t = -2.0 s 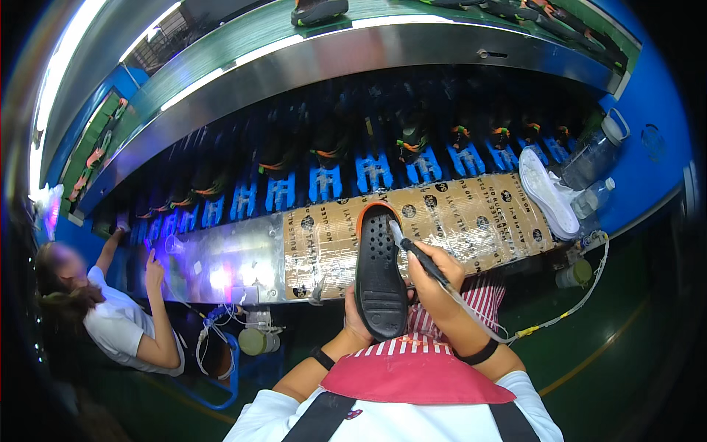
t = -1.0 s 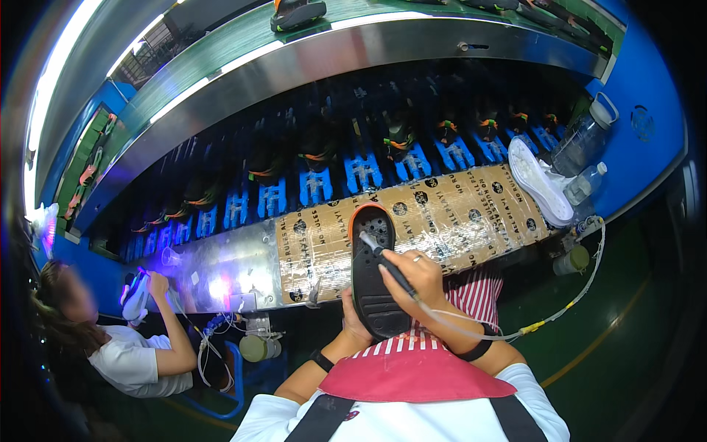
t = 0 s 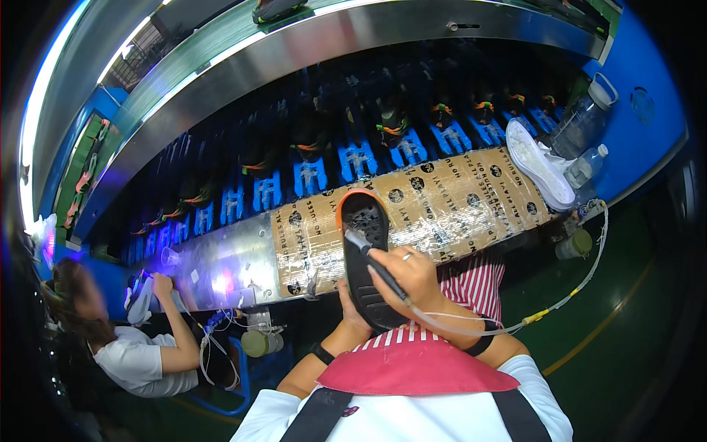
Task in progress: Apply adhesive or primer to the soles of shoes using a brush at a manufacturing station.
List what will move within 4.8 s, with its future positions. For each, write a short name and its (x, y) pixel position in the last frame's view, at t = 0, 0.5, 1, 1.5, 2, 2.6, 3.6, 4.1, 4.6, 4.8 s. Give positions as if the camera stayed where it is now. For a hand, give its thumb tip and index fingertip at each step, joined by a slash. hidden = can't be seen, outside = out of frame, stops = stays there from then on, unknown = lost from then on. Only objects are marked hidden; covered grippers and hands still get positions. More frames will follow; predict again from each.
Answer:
black shoe sole with orange and green trim: (368, 261) (359, 245) (346, 242) (327, 239) (341, 237) (376, 244) (382, 279) (374, 280) (363, 277) (361, 271)
black adhesive brush with feed tube: (379, 266) (372, 295) (375, 299) (380, 307) (384, 311) (383, 311) (392, 317) (394, 313) (400, 303) (399, 316)
left hand: (339, 278)/(373, 264) (329, 270)/(375, 251) (319, 268)/(364, 241) (294, 266)/(342, 235) (297, 256)/(349, 233) (332, 243)/(360, 240) (379, 254)/(384, 265) (369, 255)/(374, 264) (350, 251)/(355, 261) (339, 245)/(349, 256)
right hand: (376, 272)/(377, 255) (372, 294)/(368, 278) (373, 304)/(369, 289) (378, 312)/(371, 296) (381, 319)/(371, 306) (381, 324)/(371, 315) (394, 324)/(379, 317) (401, 319)/(384, 310) (412, 313)/(391, 303) (401, 317)/(388, 307)

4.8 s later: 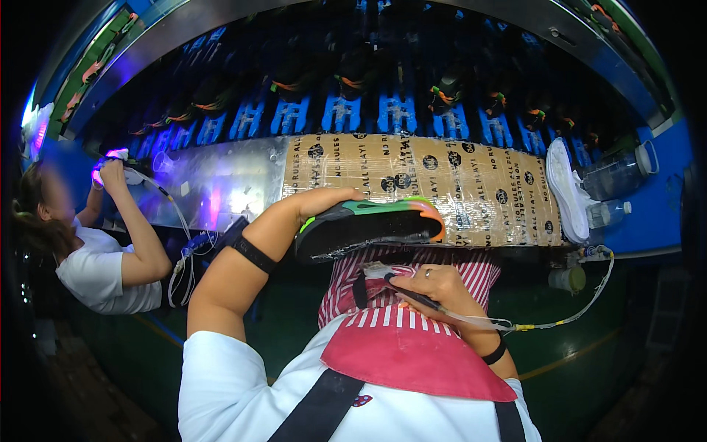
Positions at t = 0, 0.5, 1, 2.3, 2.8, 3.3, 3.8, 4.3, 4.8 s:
black shoe sole with orange and green trim: (370, 229) (402, 234) (385, 224) outside outside stops
black adhesive brush with feed tube: (407, 290) (423, 246) (410, 257) (464, 236) (474, 232) (455, 220) stops
left hand: (360, 194)/(365, 209) (375, 215)/(398, 226) (358, 210)/(386, 218) outside (290, 72)/(275, 54) (318, 160)/(306, 145) stops
right hand: (407, 291)/(399, 277) (424, 248)/(422, 237) (406, 259)/(409, 243) (467, 244)/(468, 231) (489, 240)/(481, 230) (475, 222)/(463, 219) (473, 218)/(459, 216) stops

